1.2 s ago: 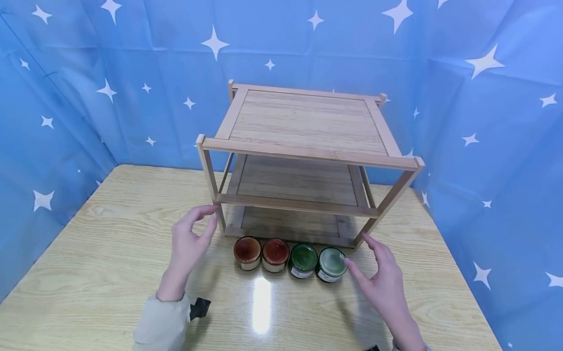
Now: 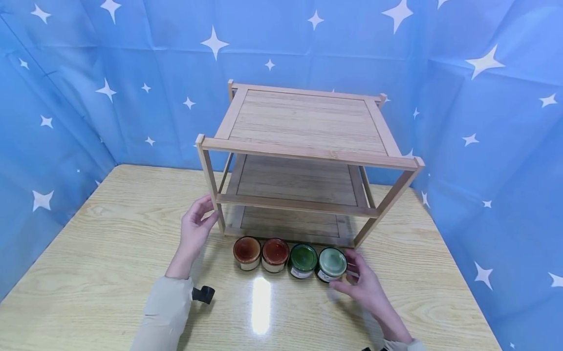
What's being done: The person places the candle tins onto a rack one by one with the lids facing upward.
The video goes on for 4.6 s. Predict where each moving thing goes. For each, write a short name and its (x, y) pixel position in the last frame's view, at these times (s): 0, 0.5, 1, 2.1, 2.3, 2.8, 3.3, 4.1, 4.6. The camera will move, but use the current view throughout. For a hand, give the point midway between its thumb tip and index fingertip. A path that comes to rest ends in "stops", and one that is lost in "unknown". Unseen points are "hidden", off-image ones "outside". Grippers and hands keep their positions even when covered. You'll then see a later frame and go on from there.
pale green glass candle jar with black lid: (331, 265) (331, 265) (331, 265) (348, 259) (355, 256) (370, 241) (376, 217) (364, 172) (336, 142)
right hand: (343, 268) (336, 267) (336, 268) (354, 260) (361, 256) (375, 240) (381, 217) (367, 170) (336, 141)

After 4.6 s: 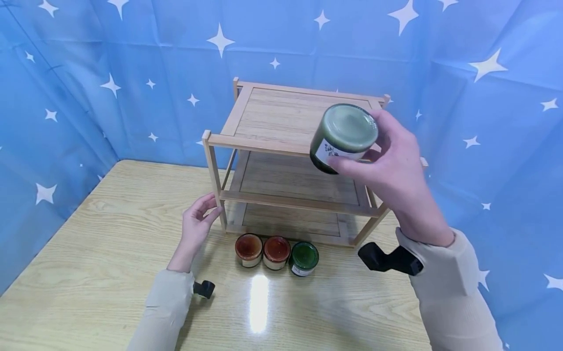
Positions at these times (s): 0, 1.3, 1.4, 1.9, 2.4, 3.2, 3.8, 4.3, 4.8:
pale green glass candle jar with black lid: (344, 139) (271, 101) (270, 99) (272, 97) (273, 93) (269, 106) (262, 111) stops
right hand: (342, 139) (274, 99) (272, 98) (277, 95) (280, 91) (270, 94) (263, 102) (260, 104) (265, 101)

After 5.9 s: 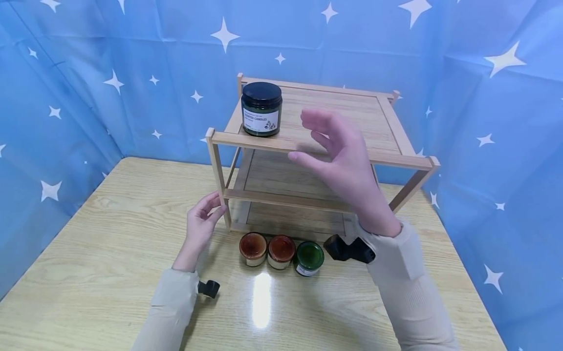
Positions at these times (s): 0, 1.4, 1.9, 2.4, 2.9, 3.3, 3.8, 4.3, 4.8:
dark green glass candle jar with black lid: (309, 258) (309, 258) (309, 258) (309, 258) (309, 258) (309, 259) (309, 259) (313, 260) (323, 253)
right hand: (305, 137) (321, 214) (320, 230) (320, 245) (319, 254) (316, 261) (315, 262) (318, 262) (327, 254)

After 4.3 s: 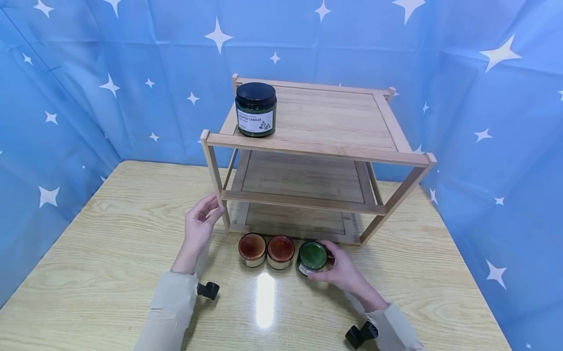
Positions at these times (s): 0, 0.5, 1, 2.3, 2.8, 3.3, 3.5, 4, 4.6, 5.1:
dark green glass candle jar with black lid: (312, 259) (322, 252) (331, 245) (356, 200) (356, 172) (355, 137) (350, 128) (334, 113) (318, 105) (319, 99)
right hand: (318, 262) (326, 253) (334, 247) (361, 203) (358, 175) (355, 137) (349, 125) (333, 111) (323, 104) (326, 96)

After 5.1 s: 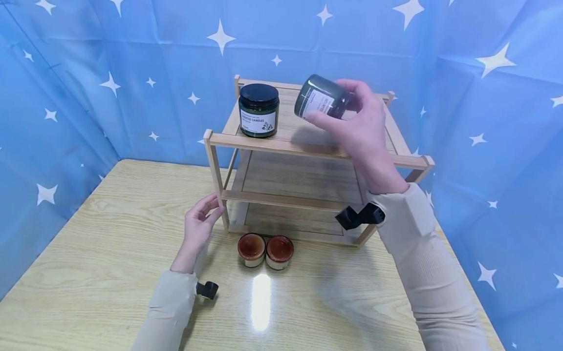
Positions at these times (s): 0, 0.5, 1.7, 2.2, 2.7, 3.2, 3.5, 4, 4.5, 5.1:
dark green glass candle jar with black lid: (322, 101) (319, 104) (303, 114) stops
right hand: (328, 99) (326, 96) (307, 102) (307, 104) (321, 108) (331, 137) (332, 163) (316, 201) (298, 229) (293, 241)

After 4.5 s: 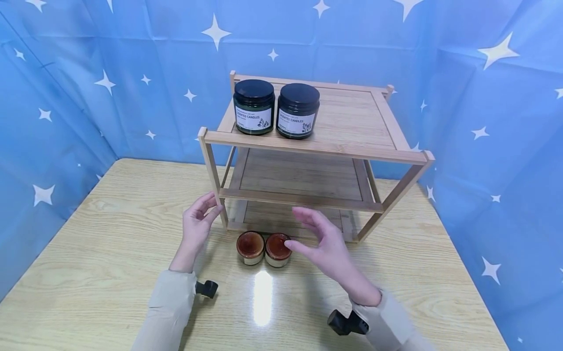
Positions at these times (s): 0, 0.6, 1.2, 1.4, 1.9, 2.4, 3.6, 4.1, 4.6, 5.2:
reddish amber glass candle jar: (278, 251) (278, 251) (278, 251) (278, 251) (279, 250) (280, 250) (300, 242) (320, 231) (340, 216) (354, 206)
right hand: (297, 228) (292, 239) (289, 246) (287, 248) (285, 250) (284, 252) (306, 242) (325, 230) (345, 216) (360, 206)

